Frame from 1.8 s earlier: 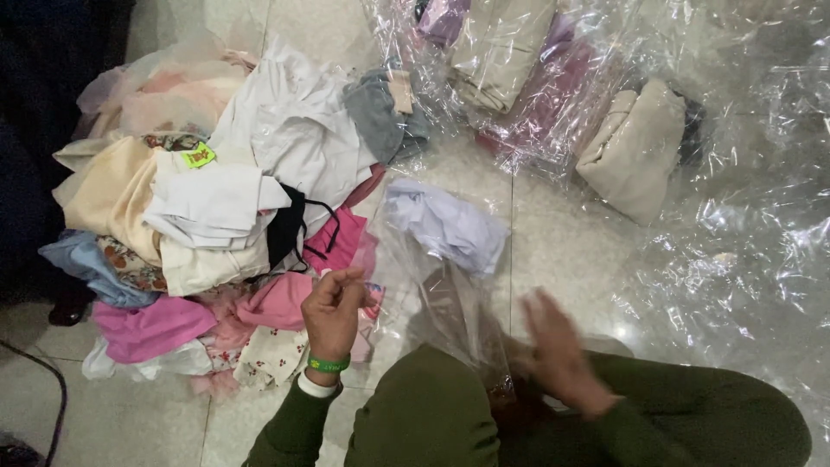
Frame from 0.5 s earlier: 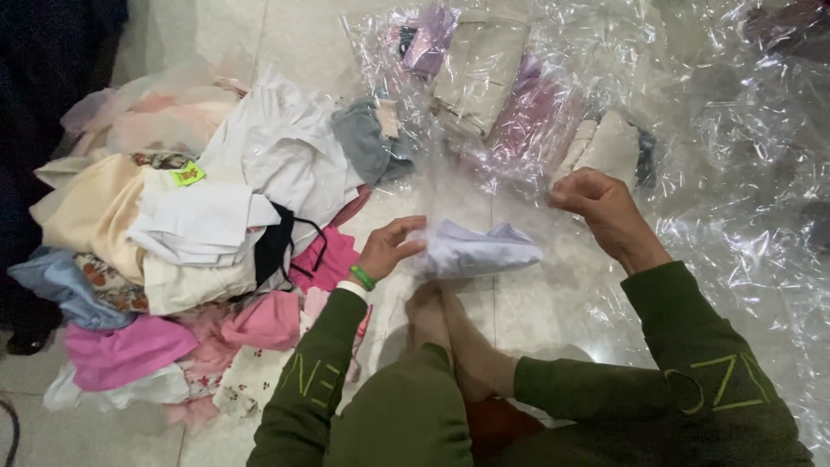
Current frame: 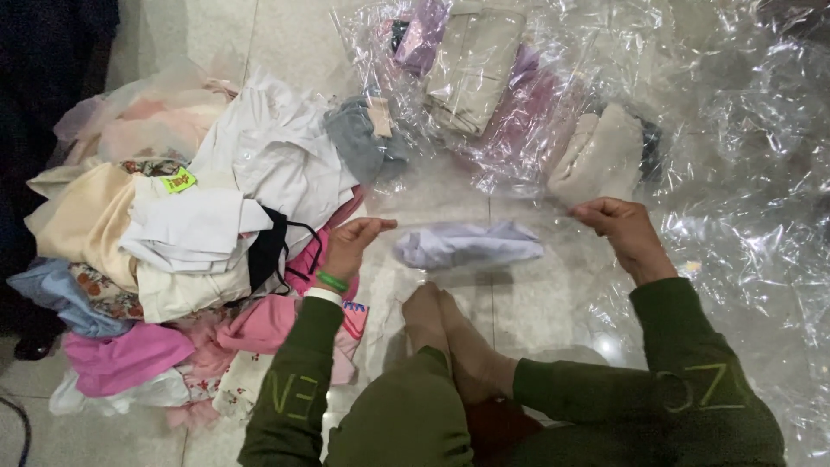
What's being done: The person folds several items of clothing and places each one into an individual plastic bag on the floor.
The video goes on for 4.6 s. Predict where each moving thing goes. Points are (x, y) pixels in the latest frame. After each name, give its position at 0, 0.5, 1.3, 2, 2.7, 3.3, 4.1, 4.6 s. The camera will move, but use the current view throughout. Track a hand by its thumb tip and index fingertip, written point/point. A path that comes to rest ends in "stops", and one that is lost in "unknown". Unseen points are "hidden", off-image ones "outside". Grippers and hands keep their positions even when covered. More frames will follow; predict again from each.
lavender garment in clear plastic bag: (469, 244) (472, 206) (446, 249) (441, 257) (441, 259) (439, 257) (441, 249) (476, 238)
left hand: (383, 225)/(392, 222) (367, 182)/(375, 188) (385, 242)/(383, 238) (385, 252)/(375, 262) (372, 251)/(374, 257) (418, 255)/(410, 242) (367, 273)/(376, 260) (372, 194)/(388, 203)
right hand: (568, 218)/(569, 218) (588, 203)/(585, 203) (515, 219)/(515, 224) (501, 241)/(504, 243) (514, 241)/(514, 244) (458, 255)/(458, 241) (508, 250)/(497, 243) (535, 245)/(537, 239)

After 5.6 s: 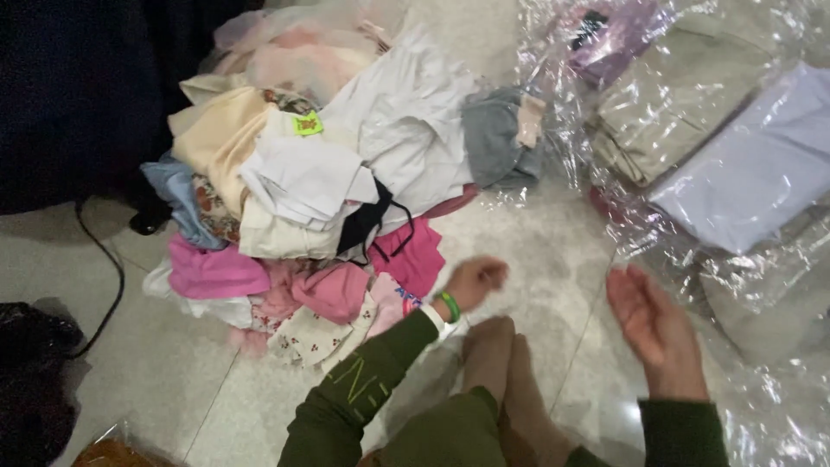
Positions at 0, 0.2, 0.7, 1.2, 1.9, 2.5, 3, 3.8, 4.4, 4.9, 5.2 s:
white T-shirt with pink gingham bow: (309, 179) (309, 179) (268, 158) (518, 272) (508, 282) (598, 260) (689, 206) (554, 356) (554, 289) (542, 297) (544, 300)
left hand: (502, 274)/(505, 268) (417, 201)/(410, 180) (246, 139)/(230, 143) (497, 225)/(508, 234) (537, 259)/(536, 263) (515, 194)/(542, 198) (291, 18)/(305, 2) (429, 192)/(433, 183) (495, 278)/(512, 249) (450, 322)/(455, 324) (449, 328)/(456, 329)
right hand: (652, 276)/(630, 270) (611, 301)/(589, 307) (573, 316)/(554, 316) (569, 287)/(569, 265) (577, 296)/(624, 215) (740, 275)/(716, 249) (714, 422)/(729, 447) (789, 357)/(802, 346) (578, 370)/(600, 353) (526, 445)/(509, 416) (526, 448)/(516, 416)

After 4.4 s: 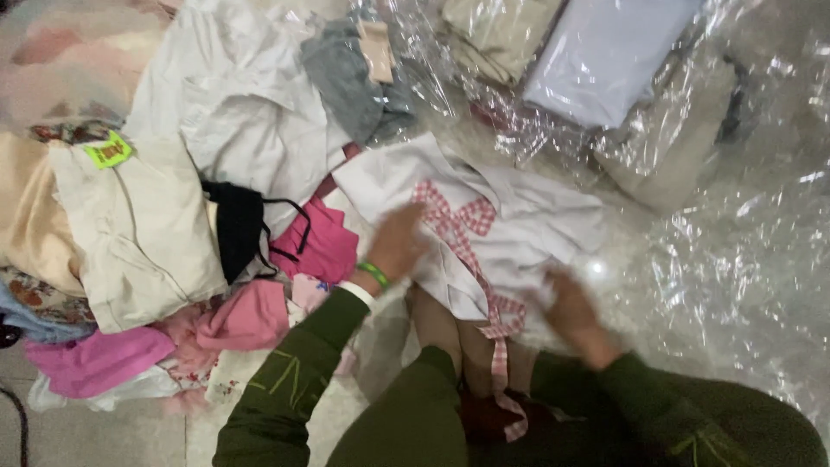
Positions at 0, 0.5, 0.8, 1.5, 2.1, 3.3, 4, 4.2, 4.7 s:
white T-shirt with pink gingham bow: (477, 227) (470, 239) (471, 243) (468, 239) (471, 258) (466, 243) (473, 240) (475, 242) (476, 247)
left hand: (417, 239)/(423, 203) (392, 300)/(396, 301) (395, 304)/(401, 303) (397, 307)/(404, 306) (344, 222)/(344, 179) (365, 215)/(341, 209) (405, 323)/(425, 296) (409, 316)/(418, 296) (366, 197)/(340, 178)
right hand: (526, 296)/(541, 270) (504, 381)/(480, 364) (501, 392)/(482, 367) (520, 319)/(517, 313) (572, 241)/(602, 222) (553, 211)/(559, 175) (514, 334)/(510, 326) (517, 336)/(519, 331) (599, 245)/(620, 239)

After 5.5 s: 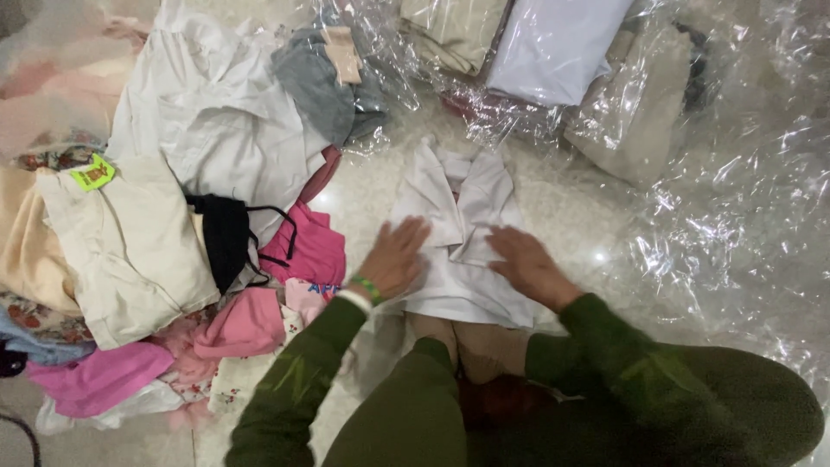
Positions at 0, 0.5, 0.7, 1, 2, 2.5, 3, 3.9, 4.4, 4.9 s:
white T-shirt with pink gingham bow: (462, 236) (460, 237) (461, 238) (450, 224) (400, 226) (462, 263) (493, 228) (504, 276) stops
clear plastic bag: hidden hidden hidden hidden hidden hidden hidden (680, 221) (727, 144) (539, 200)
left hand: (423, 268)/(433, 232) (392, 295)/(393, 289) (403, 301)/(405, 277) (470, 326)/(445, 247) (398, 253)/(341, 216) (441, 313)/(457, 271) (456, 240)/(457, 211) (471, 268)/(445, 263) (574, 274)/(561, 198) (445, 218)/(443, 209)
right hand: (488, 270)/(484, 245) (526, 304)/(520, 300) (533, 314)/(528, 316) (448, 298)/(449, 301) (390, 200)/(411, 184) (507, 200)/(509, 212) (620, 211)/(526, 191) (644, 271)/(653, 259) (649, 225)/(638, 215) (589, 138)/(528, 138)

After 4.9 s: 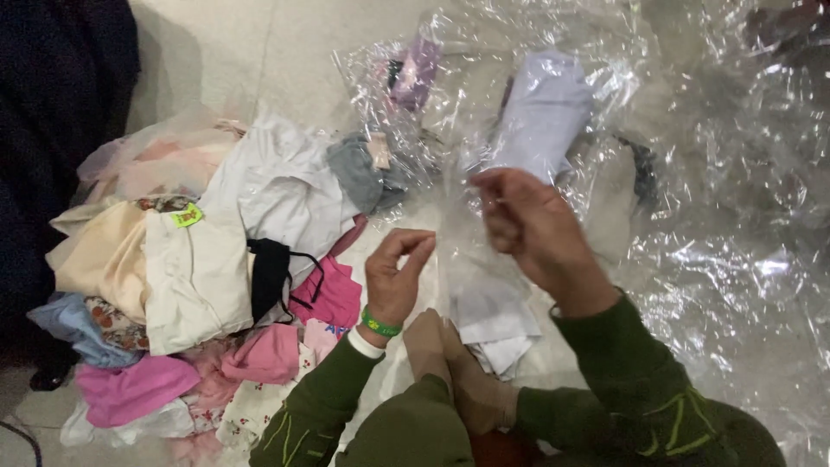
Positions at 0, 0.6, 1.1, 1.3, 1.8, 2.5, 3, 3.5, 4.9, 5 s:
white T-shirt with pink gingham bow: (494, 324) (494, 324) (494, 324) (494, 324) (494, 324) (468, 319) (549, 341) (481, 284) (444, 260) (444, 260)
clear plastic bag: (486, 214) (453, 167) (400, 167) (386, 197) (320, 238) (347, 228) (352, 213) (455, 256) (462, 294) (460, 300)
left hand: (435, 238)/(434, 233) (447, 232)/(422, 173) (345, 194)/(364, 176) (276, 228)/(293, 209) (324, 286)/(369, 277) (395, 267)/(391, 255) (405, 250)/(399, 236) (478, 304)/(497, 294) (430, 332)/(421, 310) (409, 333)/(401, 314)
right hand: (508, 177)/(479, 179) (481, 145)/(467, 140) (398, 234)/(431, 163) (455, 197)/(452, 191) (375, 257)/(364, 250) (455, 316)/(485, 302) (542, 337)/(579, 323) (496, 283)/(495, 264) (513, 417)/(504, 390) (561, 402)/(555, 410)

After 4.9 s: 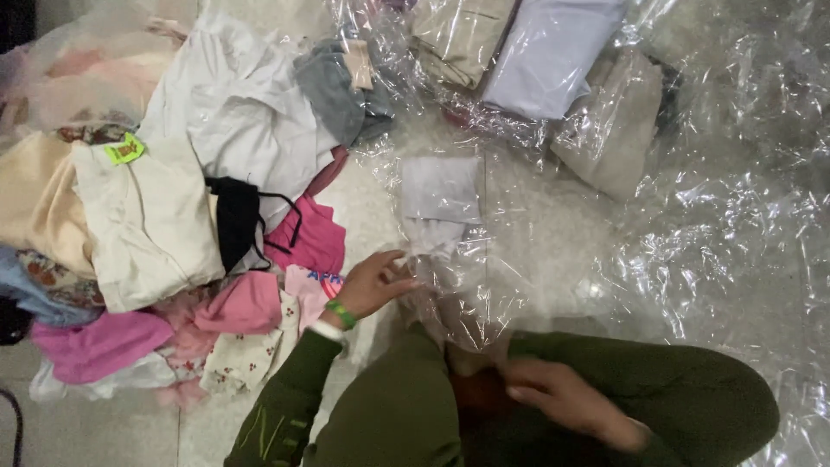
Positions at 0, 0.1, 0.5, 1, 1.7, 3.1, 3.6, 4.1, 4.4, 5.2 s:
white T-shirt with pink gingham bow: (438, 202) (438, 202) (438, 202) (431, 208) (417, 196) (420, 235) (432, 217) (441, 222) (446, 225) (454, 230)
clear plastic bag: (456, 246) (455, 253) (461, 257) (454, 251) (449, 241) (457, 208) (466, 179) (499, 189) (499, 207) (476, 195)
left hand: (423, 290)/(412, 264) (399, 289)/(389, 267) (416, 287)/(414, 293) (353, 260)/(360, 262) (305, 249)/(317, 221) (314, 151)/(322, 145) (310, 108)/(321, 106) (518, 183)/(497, 119) (453, 164)/(428, 168) (352, 165)/(339, 169)
right hand: (508, 374)/(499, 347) (559, 362)/(551, 367) (530, 264)/(535, 273) (572, 241)/(575, 235) (587, 262)/(571, 223) (615, 152)/(615, 143) (668, 92)/(695, 102) (563, 134)/(573, 135) (609, 125)/(613, 127) (670, 116)/(668, 120)

